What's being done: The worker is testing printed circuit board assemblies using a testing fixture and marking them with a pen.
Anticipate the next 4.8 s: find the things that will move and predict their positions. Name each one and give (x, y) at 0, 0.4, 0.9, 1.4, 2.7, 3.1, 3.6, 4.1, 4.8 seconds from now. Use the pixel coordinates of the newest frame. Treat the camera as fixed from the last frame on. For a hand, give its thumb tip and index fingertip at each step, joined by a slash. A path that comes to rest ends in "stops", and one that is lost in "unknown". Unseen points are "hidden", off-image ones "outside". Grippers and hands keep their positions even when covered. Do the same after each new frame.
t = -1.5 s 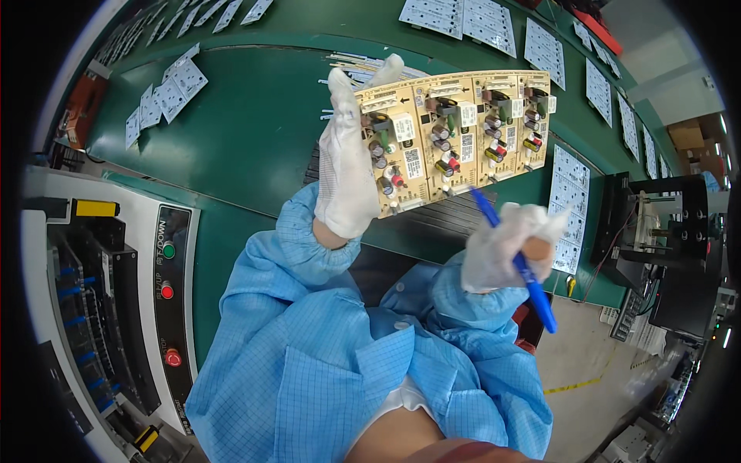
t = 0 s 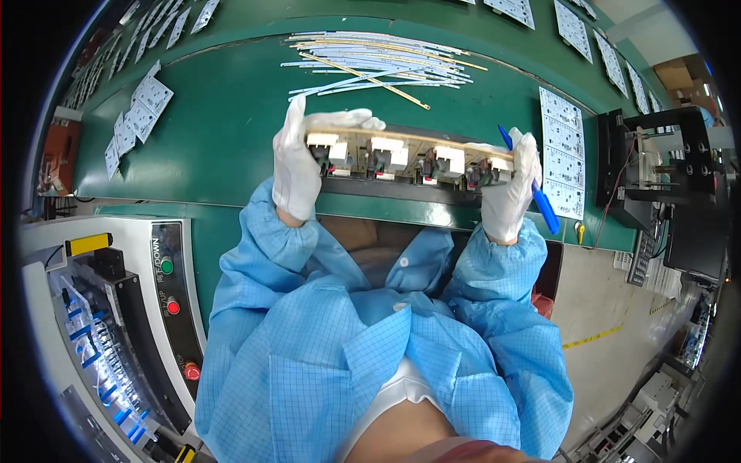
blue pen: (530, 182) (533, 150) (490, 165) (429, 182) (531, 119) outside outside outside outside
four-unit circuit board panel: (408, 159) (416, 137) (435, 58) (393, 126) hidden hidden hidden hidden hidden
small circuit board: hidden hidden hidden hidden (245, 32) (236, 9) (230, 11) stops
small circuit board: hidden hidden hidden hidden (257, 3) (268, 0) (275, 7) (263, 2) (263, 2)
small circuit board: hidden hidden hidden hidden (483, 124) (389, 36) outside outside outside
small circuit board: hidden hidden hidden hidden (514, 170) (441, 63) outside outside outside
left hand: (297, 95)/(350, 107) (308, 100)/(342, 102) (333, 97)/(333, 82) (402, 120)/(395, 94) (233, 0)/outside (264, 19)/(253, 10) (250, 17)/(260, 3) outside outside
right hand: (495, 159)/(516, 129) (518, 104)/(500, 107) (505, 89)/(483, 84) (432, 137)/(445, 127) (509, 95)/(519, 102) outside outside outside outside

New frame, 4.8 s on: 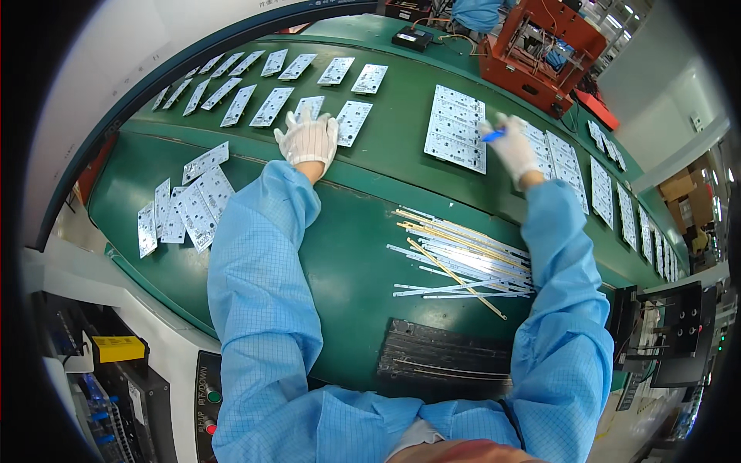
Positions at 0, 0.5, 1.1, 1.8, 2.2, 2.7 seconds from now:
blue pen: (496, 134) (464, 157) (467, 166) (564, 205) (660, 370) (613, 432)
four-unit circuit board panel: (456, 128) (447, 123) (428, 142) (482, 102) (657, 204) (552, 231)
thin beige board edge strips: (452, 370) (452, 370) (452, 370) (500, 370) (521, 350) hidden
left hand: (335, 115)/(328, 108) (350, 128)/(352, 115) (342, 152)/(347, 139) (510, 414)/(518, 380) (540, 385)/(537, 381) (451, 452)/(460, 448)
right hand: (481, 126)/(500, 127) (454, 149)/(473, 135) (451, 167)/(461, 135) (555, 175)/(543, 181) (667, 347)/(665, 320) (597, 444)/(601, 405)

